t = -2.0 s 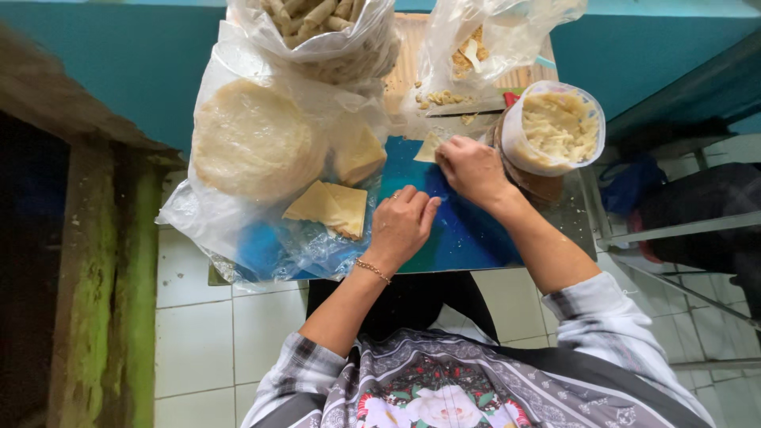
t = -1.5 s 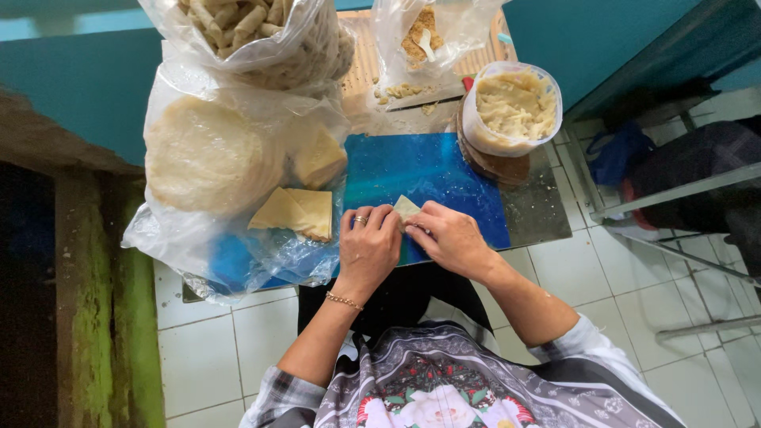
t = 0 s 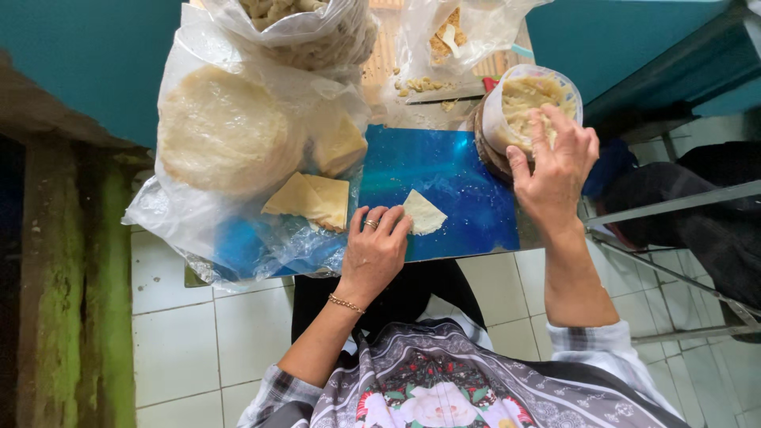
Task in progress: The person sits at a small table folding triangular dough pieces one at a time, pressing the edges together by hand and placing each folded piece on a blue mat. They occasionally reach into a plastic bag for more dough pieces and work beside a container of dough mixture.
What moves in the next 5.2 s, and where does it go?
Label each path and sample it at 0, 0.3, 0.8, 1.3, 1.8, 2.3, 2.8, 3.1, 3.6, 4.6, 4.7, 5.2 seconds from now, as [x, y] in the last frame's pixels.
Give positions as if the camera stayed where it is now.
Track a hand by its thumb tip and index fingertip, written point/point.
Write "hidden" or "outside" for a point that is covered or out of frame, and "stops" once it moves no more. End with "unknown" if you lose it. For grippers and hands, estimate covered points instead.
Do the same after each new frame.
triangular dough wrapper: [423, 213] [423, 213] [423, 213] [423, 213] [423, 213] [417, 214] [422, 214] [424, 216] [424, 216] [410, 211] [409, 210] [407, 204]
small white plastic spoon: [451, 39] [451, 39] [449, 91] [446, 143] [444, 195] [433, 213] [450, 152] [464, 76] [452, 39] stops
left hand: [401, 233]/[406, 217] [401, 235]/[407, 221] [403, 238]/[407, 222] [401, 234]/[405, 222] [392, 229]/[402, 219] [399, 227]/[411, 211] [409, 236]/[418, 219] [409, 233]/[412, 209] [409, 235]/[408, 219] [401, 236]/[403, 226] [397, 232]/[401, 225] [401, 209]/[395, 205]
right hand: [507, 155]/[522, 121] [489, 153]/[497, 131] [468, 37]/[470, 33] [511, 21]/[498, 32] [472, 192]/[462, 192] [459, 218]/[451, 206] [480, 161]/[470, 157] [477, 92]/[476, 80] [466, 120]/[473, 94] [416, 239]/[421, 215] [412, 238]/[414, 218] [413, 213]/[412, 207]

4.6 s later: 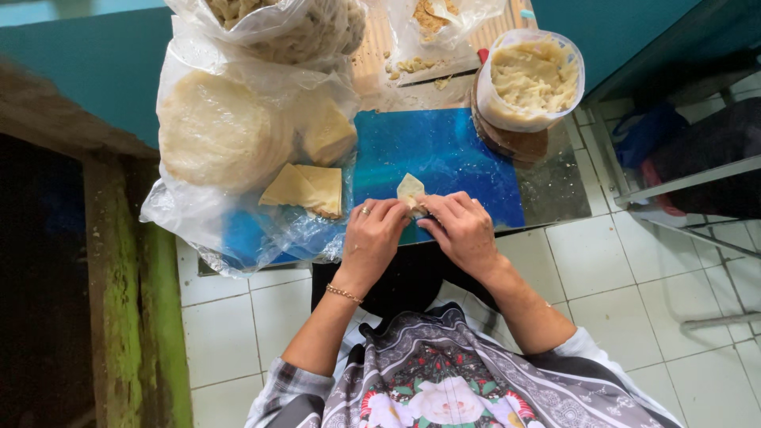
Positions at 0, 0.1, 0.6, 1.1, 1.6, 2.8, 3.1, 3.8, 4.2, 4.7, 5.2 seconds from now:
triangular dough wrapper: hidden hidden hidden hidden hidden hidden hidden [400, 179] [402, 122] [410, 123] [410, 123]
triangular dough wrapper: hidden hidden hidden hidden hidden hidden [294, 188] [366, 201] [357, 202] [433, 183] [414, 142]
left hand: [405, 220]/[405, 210] [402, 216]/[404, 209] [405, 194]/[399, 190] [416, 215]/[413, 214] [412, 216]/[410, 210] [286, 198]/[266, 189] [298, 195]/[285, 193] [356, 205]/[353, 197] [357, 204]/[352, 197] [421, 185]/[415, 180] [399, 150]/[400, 140]
right hand: [421, 222]/[423, 198] [417, 221]/[417, 201] [417, 197]/[416, 191] [424, 208]/[426, 202] [420, 204]/[423, 200] [384, 13]/[391, 15] outside [428, 157]/[423, 155] [414, 134]/[418, 127] [440, 162]/[428, 159] [425, 130]/[423, 120]

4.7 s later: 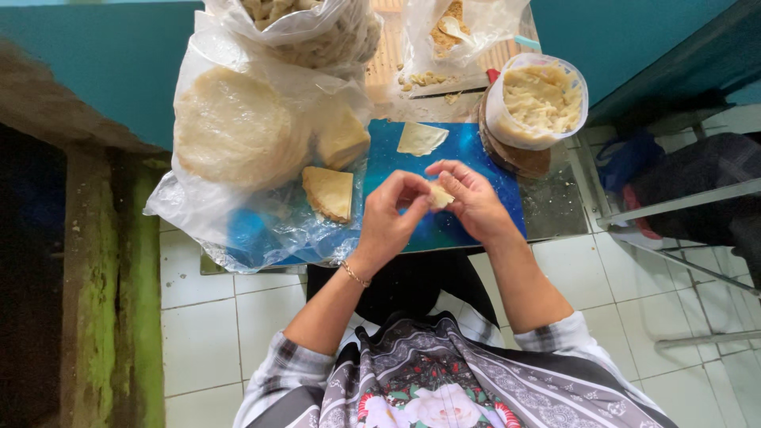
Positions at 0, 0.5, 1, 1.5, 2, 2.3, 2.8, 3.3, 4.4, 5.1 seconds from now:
triangular dough wrapper: [439, 195] [420, 154] [419, 152] [423, 151] stops
triangular dough wrapper: hidden hidden hidden hidden hidden hidden hidden [428, 215] [420, 167] [420, 167]
ragged triangular dough wrapper: hidden hidden hidden hidden hidden [331, 199] [380, 187] [412, 215] [408, 221] [459, 210]
left hand: [427, 196]/[422, 190] [404, 161]/[405, 151] [394, 161]/[399, 156] [405, 163]/[410, 156] [303, 202]/[303, 189] [316, 210]/[317, 197] [392, 194]/[397, 182] [401, 215]/[402, 209] [393, 221]/[394, 217] [396, 176]/[395, 174]
right hand: [445, 175]/[432, 171] [430, 143]/[429, 133] [432, 136]/[439, 135] [438, 150]/[434, 144] [340, 198]/[347, 188] [343, 180]/[346, 169] [404, 209]/[400, 198] [436, 202]/[429, 201] [435, 188]/[414, 177] [469, 209]/[470, 204]

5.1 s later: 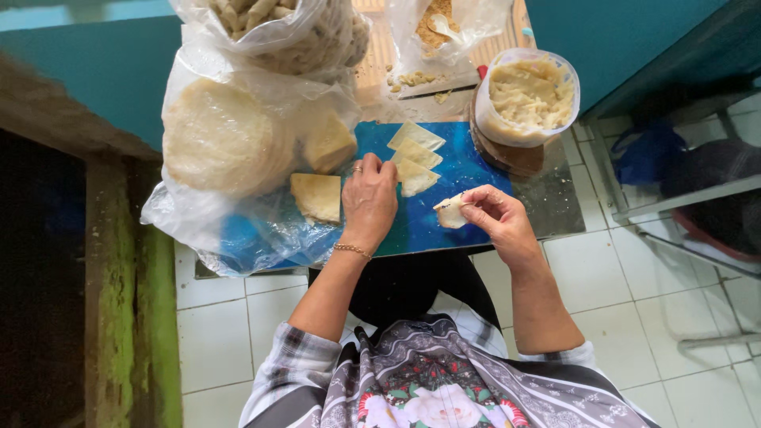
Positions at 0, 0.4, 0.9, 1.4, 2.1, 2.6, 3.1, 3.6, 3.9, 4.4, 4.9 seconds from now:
ragged triangular dough wrapper: [451, 212] [456, 212] [426, 231] [404, 192] stops
triangular dough wrapper: hidden hidden hidden hidden hidden [340, 177] [351, 191] [375, 217] [380, 225] [384, 232] [441, 204]
left hand: [391, 177]/[389, 176] [397, 176]/[392, 174] [396, 211]/[404, 201] [397, 221]/[404, 209] [306, 223]/[306, 210] [327, 220]/[325, 204] [350, 200]/[356, 192] [374, 221]/[372, 216] [379, 227]/[378, 222] [382, 233]/[384, 230] [314, 226]/[318, 227]
right hand: [465, 209]/[466, 204] [463, 215]/[462, 209] [419, 219]/[413, 213] [416, 181]/[411, 174] [317, 210]/[318, 196] [356, 165]/[355, 166] [367, 212]/[369, 205] [395, 220]/[392, 206] [394, 230]/[395, 221] [392, 242]/[397, 229] [460, 199]/[464, 189]

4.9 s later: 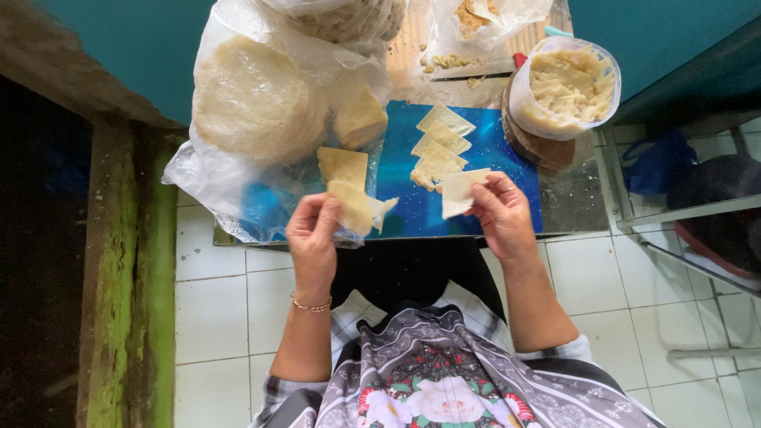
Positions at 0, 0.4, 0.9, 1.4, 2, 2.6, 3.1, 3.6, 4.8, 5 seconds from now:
triangular dough wrapper: [463, 191] [446, 187] [439, 182] stops
triangular dough wrapper: [352, 206] [341, 205] [387, 222] [423, 212] [438, 193] stops
triangular dough wrapper: hidden hidden hidden [387, 223] [357, 222] [394, 217] [436, 203] [479, 197] [441, 209] [439, 211]
left hand: [332, 202]/[336, 204] [324, 201]/[326, 199] [384, 221]/[384, 220] [369, 219]/[375, 220] [341, 213]/[346, 213] [387, 225]/[393, 219] [376, 223]/[372, 206] [371, 217]/[367, 214] stops
right hand: [480, 189]/[485, 179] [449, 186]/[455, 183] [419, 220]/[427, 206] [434, 216]/[426, 212] [439, 212]/[444, 201] [390, 237]/[396, 196] [431, 203]/[423, 185] [478, 197]/[477, 183] [448, 221]/[444, 209] [451, 224]/[444, 212]

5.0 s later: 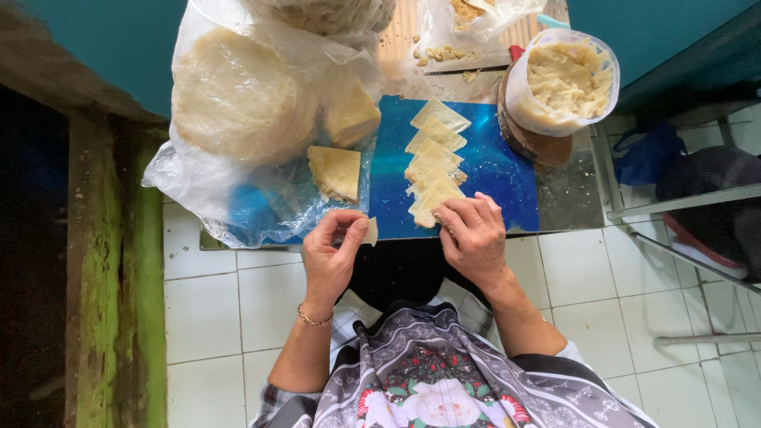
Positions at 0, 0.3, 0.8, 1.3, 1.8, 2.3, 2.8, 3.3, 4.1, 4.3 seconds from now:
triangular dough wrapper: [370, 232] [384, 236] [410, 241] [418, 239] [414, 246] [423, 245] stops
left hand: [364, 221]/[362, 218] [380, 225]/[378, 222] [406, 233]/[404, 235] [416, 240]/[413, 238] [409, 235]/[407, 232] [422, 248]/[419, 236] [423, 256]/[416, 243] [421, 252]/[414, 237] [418, 254]/[416, 247] [415, 253]/[417, 247]
right hand: [446, 222]/[439, 210] [442, 220]/[436, 209] [433, 224]/[434, 211] [420, 245]/[423, 238] [412, 258]/[424, 233] [439, 239]/[439, 229] [431, 243]/[430, 237] [434, 239]/[434, 242] stops

